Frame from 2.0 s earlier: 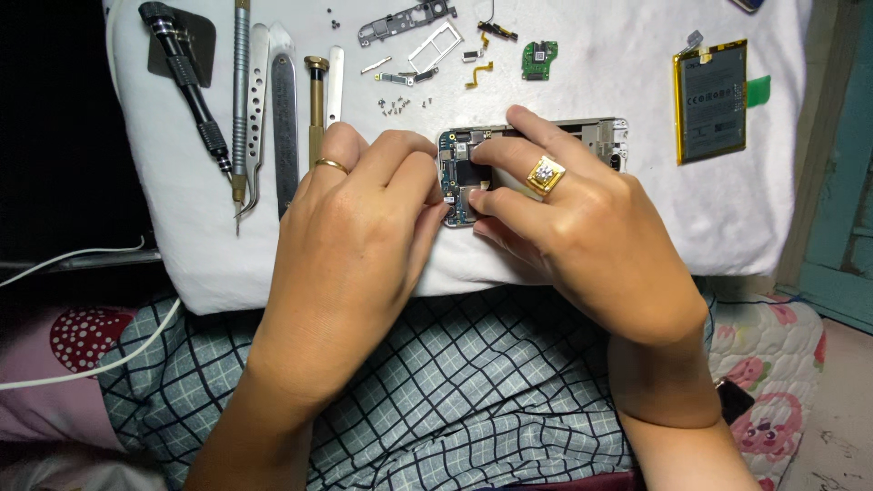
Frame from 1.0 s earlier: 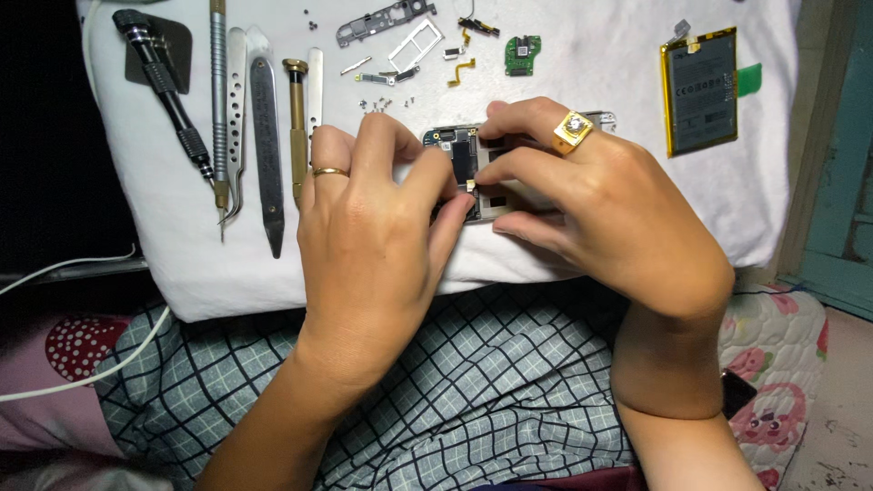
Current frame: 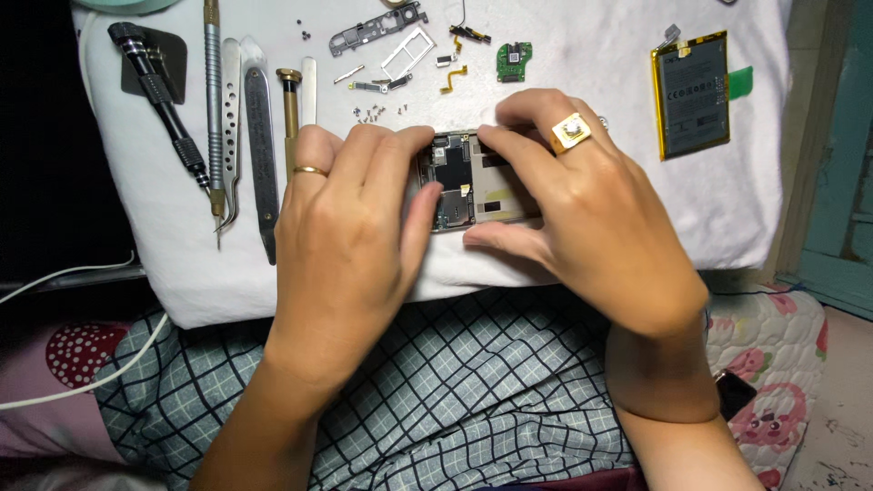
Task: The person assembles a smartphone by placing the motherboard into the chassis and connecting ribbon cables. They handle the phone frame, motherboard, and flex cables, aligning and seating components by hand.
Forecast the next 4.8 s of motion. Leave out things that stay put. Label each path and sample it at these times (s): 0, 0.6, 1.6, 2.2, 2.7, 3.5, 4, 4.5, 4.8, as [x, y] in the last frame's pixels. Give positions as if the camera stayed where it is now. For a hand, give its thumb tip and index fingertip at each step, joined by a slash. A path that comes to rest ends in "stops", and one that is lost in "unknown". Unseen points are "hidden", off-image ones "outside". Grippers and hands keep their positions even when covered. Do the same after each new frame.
blue and black phone motherboard: [450, 180] [447, 181] [401, 196] [414, 192] [462, 160] [467, 158] [470, 159] [462, 155] [458, 161]
left hand: [432, 181]/[426, 136] [424, 149]/[430, 128] [392, 157]/[410, 144] [405, 167]/[387, 159] [399, 158]/[404, 149] [429, 186]/[421, 132] [427, 188]/[416, 120] [420, 186]/[420, 129] [419, 185]/[414, 123]
right hand: [465, 238]/[489, 131] [476, 193]/[467, 158] [462, 185]/[406, 175] [410, 196]/[410, 138] [499, 130]/[496, 124] [511, 123]/[513, 120] [512, 123]/[517, 116] [506, 127]/[509, 120] [500, 135]/[503, 128]

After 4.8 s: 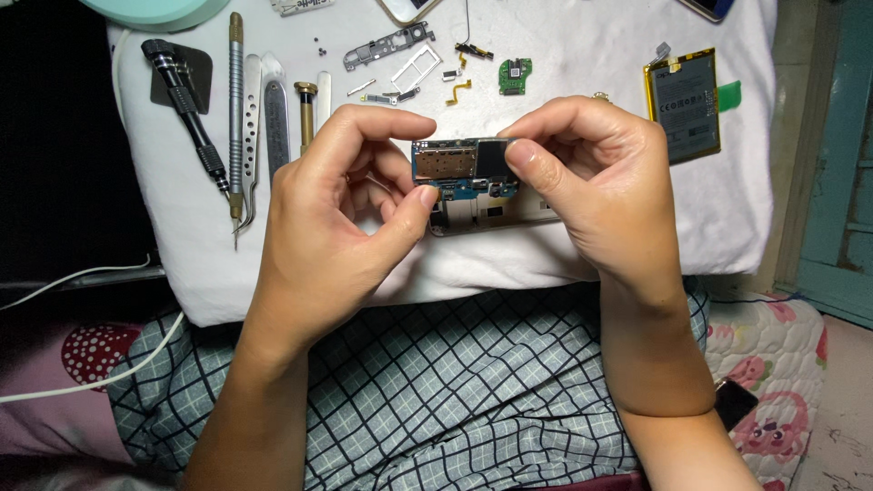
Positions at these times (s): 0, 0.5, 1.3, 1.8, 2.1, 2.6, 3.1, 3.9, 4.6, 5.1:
blue and black phone motherboard: [467, 168] [468, 155] [479, 192] [465, 202] [465, 200] [461, 196] [465, 188] [457, 193] [449, 189] [450, 188]
left hand: [430, 189]/[427, 133] [419, 171]/[409, 161] [471, 216]/[479, 226] [383, 166]/[399, 164] [376, 163]/[388, 162] [380, 161]/[388, 160] [381, 160]/[391, 154] [393, 164]/[395, 156] stops
right hand: [506, 144]/[508, 138] [475, 192]/[498, 134] [492, 241]/[483, 156] [478, 237]/[471, 182] [479, 236]/[478, 185] [471, 236]/[487, 196] [475, 226]/[499, 198] [465, 236]/[464, 195] [457, 234]/[461, 186] [465, 219]/[444, 185]

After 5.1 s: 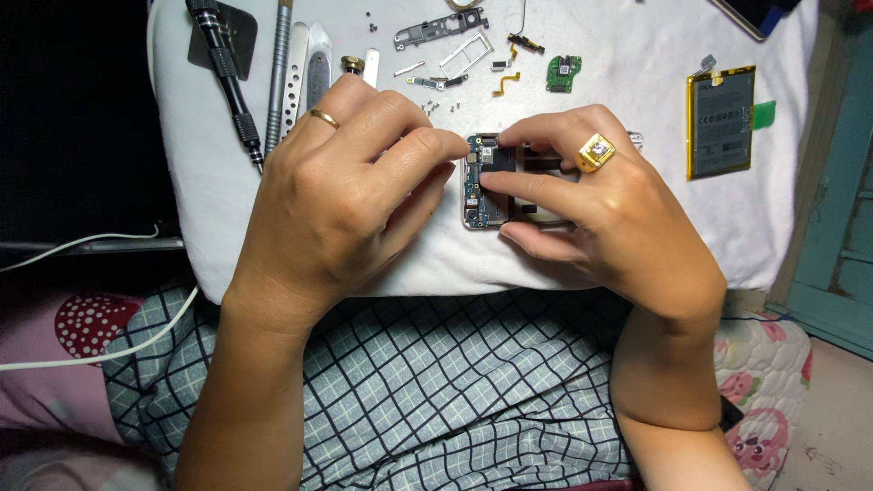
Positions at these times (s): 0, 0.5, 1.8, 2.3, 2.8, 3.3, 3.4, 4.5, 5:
left hand: [440, 156]/[449, 148] [447, 157]/[452, 150] [473, 216]/[455, 202] [468, 194]/[451, 193] [454, 218]/[421, 227] [469, 225]/[434, 224] [457, 189]/[440, 184] [494, 199]/[487, 174] [520, 187]/[465, 194]
right hand: [500, 214]/[485, 178] [495, 208]/[482, 189] [507, 213]/[494, 194] [499, 204]/[496, 206] [492, 196]/[512, 205] [490, 199]/[517, 202] [496, 203]/[503, 200] [500, 203]/[508, 201] [501, 207]/[526, 175]

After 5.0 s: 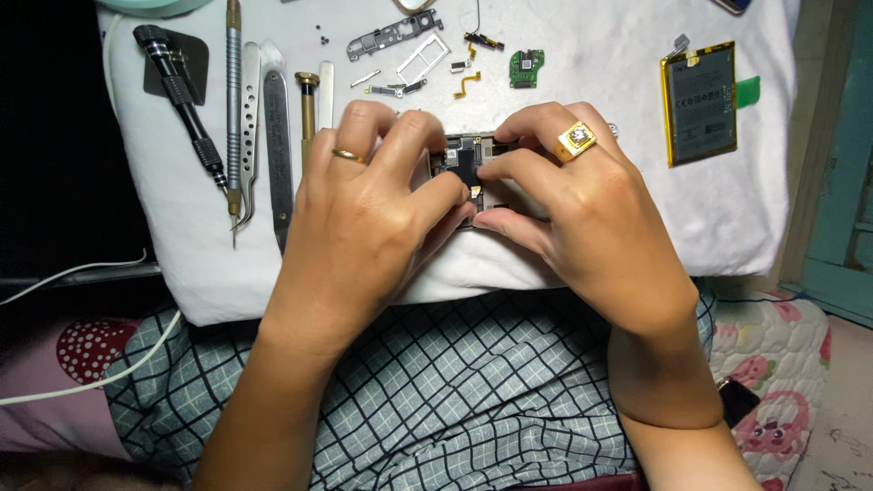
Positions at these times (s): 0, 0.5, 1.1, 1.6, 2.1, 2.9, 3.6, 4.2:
blue and black phone motherboard: [457, 173] [469, 180] [468, 180] [466, 177] [465, 180] [464, 182] [463, 184] [542, 133]
left hand: [482, 191]/[430, 200] [478, 197]/[465, 162] [477, 196]/[467, 139] [474, 207]/[459, 129] [477, 210]/[468, 147] [480, 244]/[466, 124] [475, 251]/[461, 129] [507, 239]/[486, 98]
right hand: [471, 210]/[493, 176] [502, 201]/[504, 141] [499, 200]/[495, 159] [502, 219]/[497, 173] [507, 241]/[490, 179] [505, 204]/[481, 174] [511, 177]/[484, 155] [537, 141]/[567, 63]

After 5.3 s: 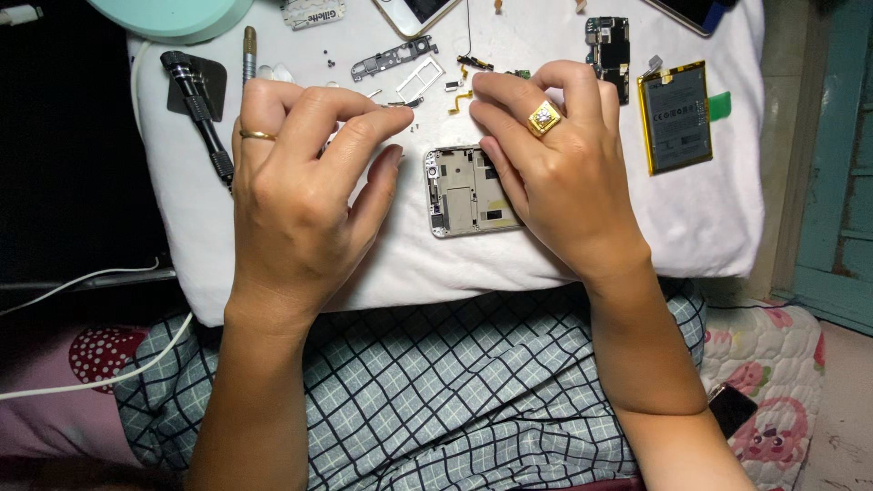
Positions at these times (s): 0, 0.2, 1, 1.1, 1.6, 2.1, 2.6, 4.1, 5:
small yellow flex cable: [460, 100] [459, 102] [456, 156] [456, 163] [454, 201] [475, 203] [476, 198] [487, 144] [501, 183]
left hand: [393, 134]/[404, 112] [399, 137]/[406, 116] [441, 149]/[439, 147] [442, 146]/[435, 159] [451, 184]/[452, 183] [468, 202]/[456, 204] [465, 196]/[451, 201] [500, 196]/[473, 139] [501, 202]/[476, 155]
right hand: [479, 128]/[477, 106] [481, 128]/[471, 104] [487, 183]/[448, 162] [486, 189]/[447, 168] [456, 189]/[461, 194] [483, 192]/[492, 202] [481, 189]/[485, 193] [498, 151]/[501, 164] [517, 175]/[503, 192]

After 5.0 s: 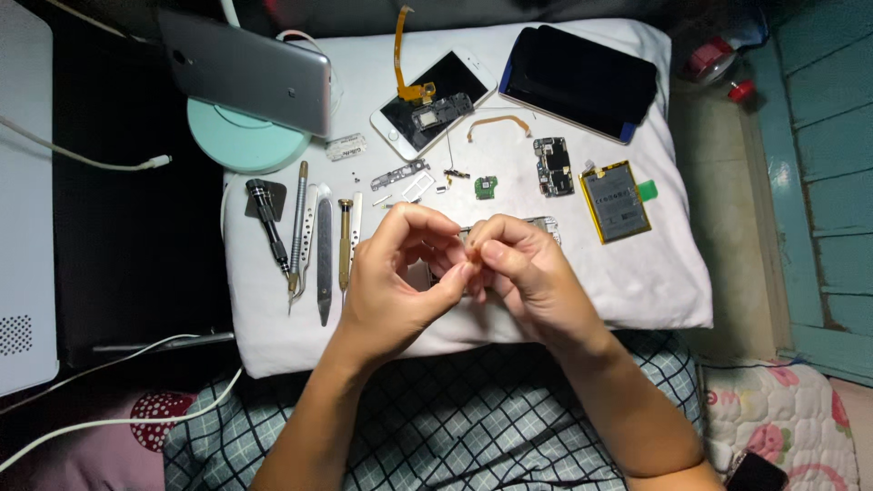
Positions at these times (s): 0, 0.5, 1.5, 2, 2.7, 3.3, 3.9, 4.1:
silver phone chassis: [494, 259] [494, 259] [493, 259] [502, 262] [486, 265] [474, 265] stops
small yellow flex cable: [471, 254] [461, 251] [441, 246] [440, 247] [450, 245] stops
left hand: [472, 267]/[451, 236] [470, 267]/[470, 256] [431, 241]/[428, 251] [428, 248]/[420, 259] [439, 245]/[436, 257] stops
right hand: [481, 248]/[475, 261] [478, 241]/[488, 261] [473, 294]/[468, 223] [482, 274]/[503, 243] [471, 233]/[476, 199] [468, 246]/[496, 229] [470, 251]/[499, 236] [467, 254]/[492, 230]

